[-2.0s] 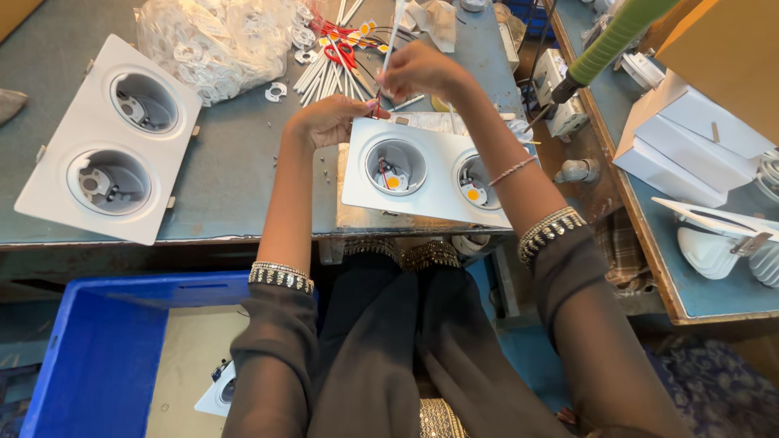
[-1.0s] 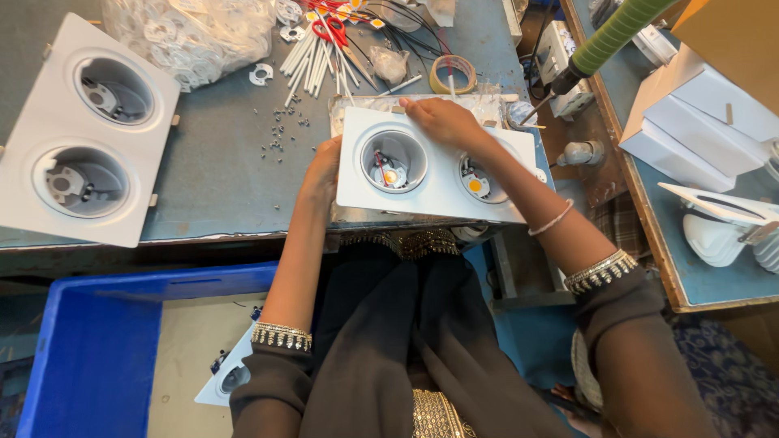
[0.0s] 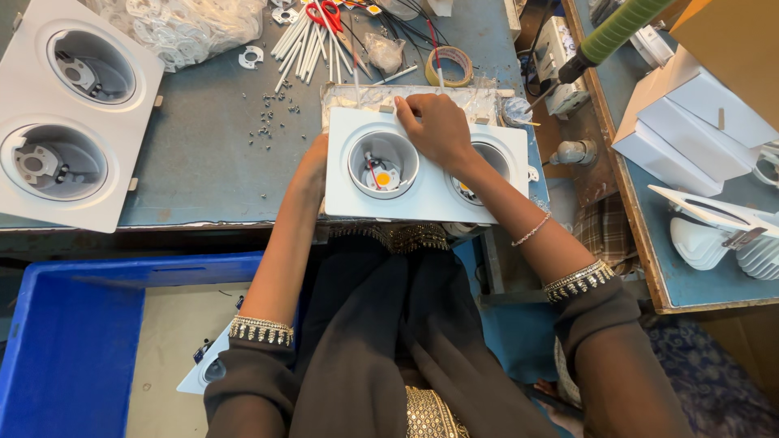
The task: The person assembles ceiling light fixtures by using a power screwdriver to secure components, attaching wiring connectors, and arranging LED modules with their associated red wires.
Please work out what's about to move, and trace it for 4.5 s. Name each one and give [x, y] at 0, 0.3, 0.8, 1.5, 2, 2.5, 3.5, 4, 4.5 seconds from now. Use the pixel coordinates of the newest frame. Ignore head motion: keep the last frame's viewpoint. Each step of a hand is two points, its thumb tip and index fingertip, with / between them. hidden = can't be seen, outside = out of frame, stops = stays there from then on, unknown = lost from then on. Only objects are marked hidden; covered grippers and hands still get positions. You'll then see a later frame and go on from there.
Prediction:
green power screwdriver: [620, 27] [620, 27] [620, 27] [676, 32] [691, 94] [487, 49] [462, 43] [452, 44] [418, 47]
left hand: [352, 132]/[361, 131] [345, 139]/[358, 142] [306, 115]/[349, 131] [372, 172]/[343, 118] [366, 184]/[345, 121] [368, 182]/[348, 122] stops
right hand: [398, 101]/[403, 118] [399, 102]/[406, 119] [399, 92]/[409, 109] [692, 6]/outside outside/[709, 36] [560, 50]/[472, 27] [523, 41]/[446, 19] [518, 24]/[436, 15] [449, 40]/[394, 47]

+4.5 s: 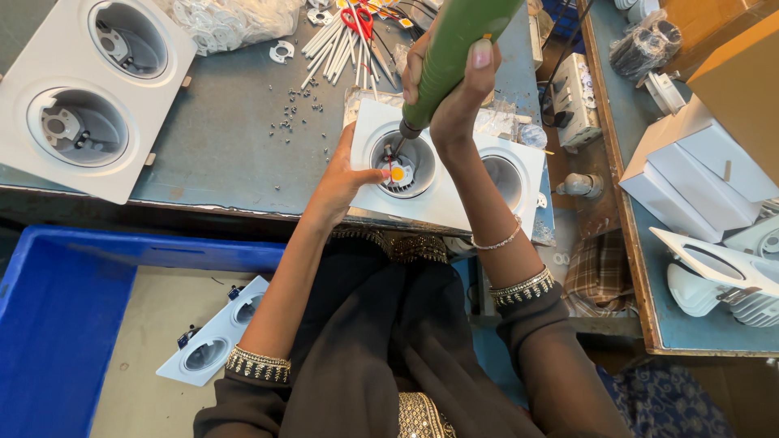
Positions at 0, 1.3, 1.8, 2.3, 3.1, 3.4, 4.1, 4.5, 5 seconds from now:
white twin-socket light fixture with yellow LEDs: [447, 170] [447, 171] [445, 168] [447, 168] [445, 164] [443, 164] [443, 161] stops
green power screwdriver: [453, 51] [453, 52] [439, 45] [489, 43] [537, 56] [535, 50] [502, 61] [488, 50] [552, 45]
left hand: [386, 179]/[373, 119] [385, 180]/[375, 121] [382, 179]/[373, 116] [382, 159]/[381, 142] [388, 141]/[387, 143] [388, 150]/[386, 144] [387, 146]/[391, 142] [382, 145]/[394, 126] [384, 149]/[383, 136]
right hand: [485, 47]/[430, 48] [480, 56]/[426, 53] [469, 37]/[420, 45] [556, 25]/[478, 23] [614, 48]/[536, 34] [604, 45]/[532, 27] [513, 93]/[465, 67] [512, 63]/[460, 58] [655, 23]/[569, 14]

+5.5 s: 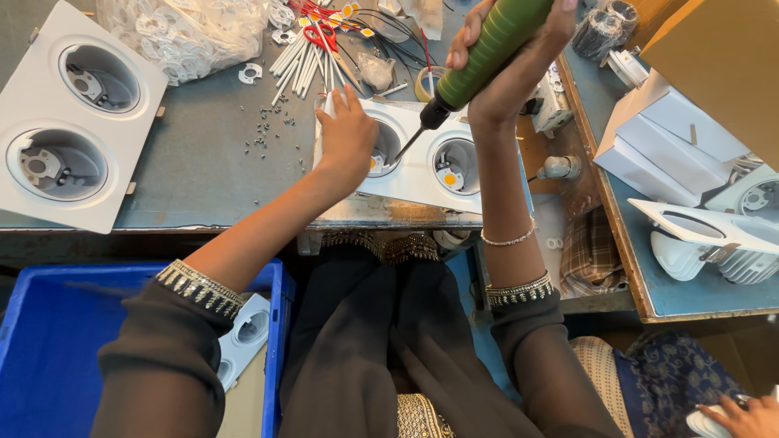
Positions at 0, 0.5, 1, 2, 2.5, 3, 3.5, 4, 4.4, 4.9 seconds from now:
white twin-socket light fixture with yellow LEDs: [416, 156] [406, 166] [406, 166] [406, 166] [406, 166] [406, 170] [409, 191] [409, 185] [409, 182] [407, 179]
green power screwdriver: [497, 44] [589, 75] [701, 120] [583, 72] [505, 41] stops
small black wire clamp: hidden [362, 168] [382, 183] [354, 185] [283, 157] [214, 174] stops
left hand: [351, 147]/[351, 123] [352, 166]/[353, 164] [365, 193]/[369, 187] [340, 187]/[342, 179] [271, 162]/[271, 155] [211, 168]/[198, 158] [356, 174]/[349, 170] [345, 183]/[341, 171] [343, 178]/[338, 166] [340, 161]/[338, 154]
right hand: [577, 17]/[491, 20] [692, 74]/[565, 88] [685, 143]/[677, 120] [351, 182]/[355, 182] [336, 180]/[344, 154] [365, 221]/[360, 183] [358, 236]/[358, 210] [385, 176]/[386, 161] [367, 171]/[373, 137] [373, 173]/[369, 162]

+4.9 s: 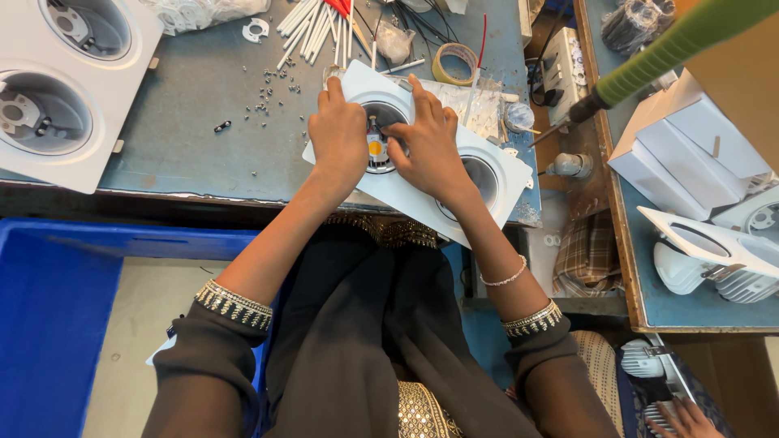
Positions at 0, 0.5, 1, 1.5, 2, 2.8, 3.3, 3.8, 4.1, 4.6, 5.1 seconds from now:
thin white wire sleeve: [374, 54] [374, 54] [374, 54] [373, 46] [373, 48] [358, 51] hidden hidden hidden hidden hidden
small black wire clamp: [223, 127] [223, 127] [223, 127] [223, 127] [223, 127] [223, 127] [215, 119] [234, 113] [242, 113] [344, 75] [402, 100]
left hand: [355, 130]/[353, 123] [369, 138]/[362, 123] [375, 139]/[369, 129] [368, 131]/[365, 132] [369, 128]/[364, 131] [341, 120]/[342, 97] [227, 116]/[223, 113] [240, 113]/[234, 111] [239, 117]/[239, 116] [335, 79]/[334, 72] [396, 103]/[391, 99]
right hand: [390, 147]/[386, 135] [384, 149]/[385, 139] [386, 148]/[387, 142] [376, 71]/[370, 77] [370, 79]/[372, 88] [397, 120]/[408, 102] [414, 105]/[424, 96] [411, 107]/[423, 95] [410, 108]/[422, 98] [408, 105]/[409, 80] [404, 112]/[407, 102]

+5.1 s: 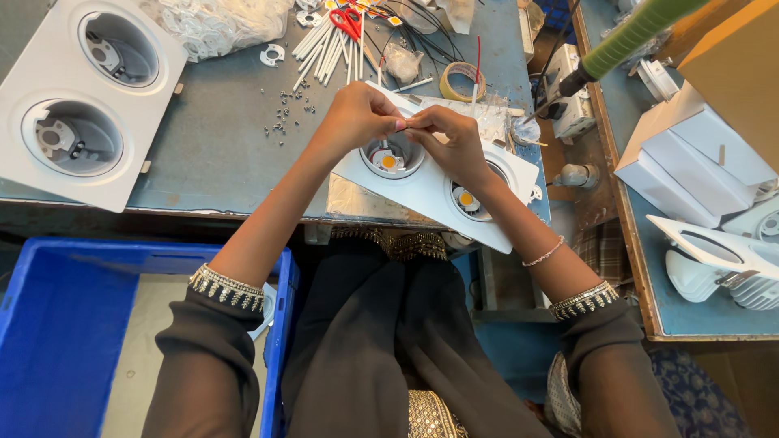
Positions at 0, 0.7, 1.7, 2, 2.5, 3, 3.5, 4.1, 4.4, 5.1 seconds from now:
green power screwdriver: [633, 33] [633, 33] [633, 33] [633, 33] [633, 33] [674, 57] [698, 74] [505, 28] [500, 25] [488, 35]
small black wire clamp: [407, 124] [393, 141] stops
left hand: [401, 126]/[397, 123] [382, 139]/[385, 139] [381, 146]/[381, 145] [381, 147]/[381, 147] [376, 138]/[381, 131] stops
right hand: [408, 135]/[411, 126] [402, 143]/[403, 139] [416, 157]/[397, 152] [415, 156]/[395, 153] [418, 149]/[397, 142] [705, 63]/[683, 42] outside/[664, 58] [520, 32]/[468, 38] [519, 35]/[469, 39] [505, 29]/[465, 36]

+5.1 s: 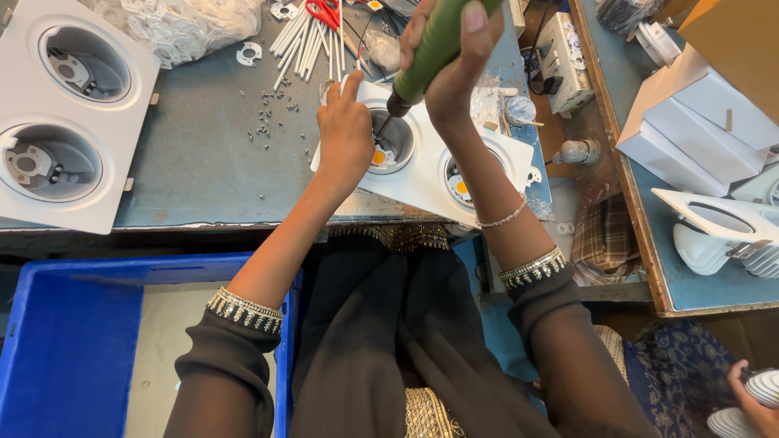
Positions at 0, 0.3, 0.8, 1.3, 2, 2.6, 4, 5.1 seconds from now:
green power screwdriver: [438, 43] [438, 39] [457, 48] [455, 50] [445, 54] [435, 53] [429, 42] [416, 23]
left hand: [361, 130]/[364, 131] [359, 128]/[363, 128] [354, 150]/[363, 148] [355, 154]/[363, 153] [357, 156]/[364, 153] [356, 154]/[362, 156] [354, 154]/[357, 158] [359, 152]/[359, 162]
right hand: [475, 10]/[435, 20] outside/[431, 13] [497, 5]/[446, 19] [494, 13]/[443, 26] [485, 17]/[437, 26] [468, 16]/[425, 26] outside/[428, 7] outside

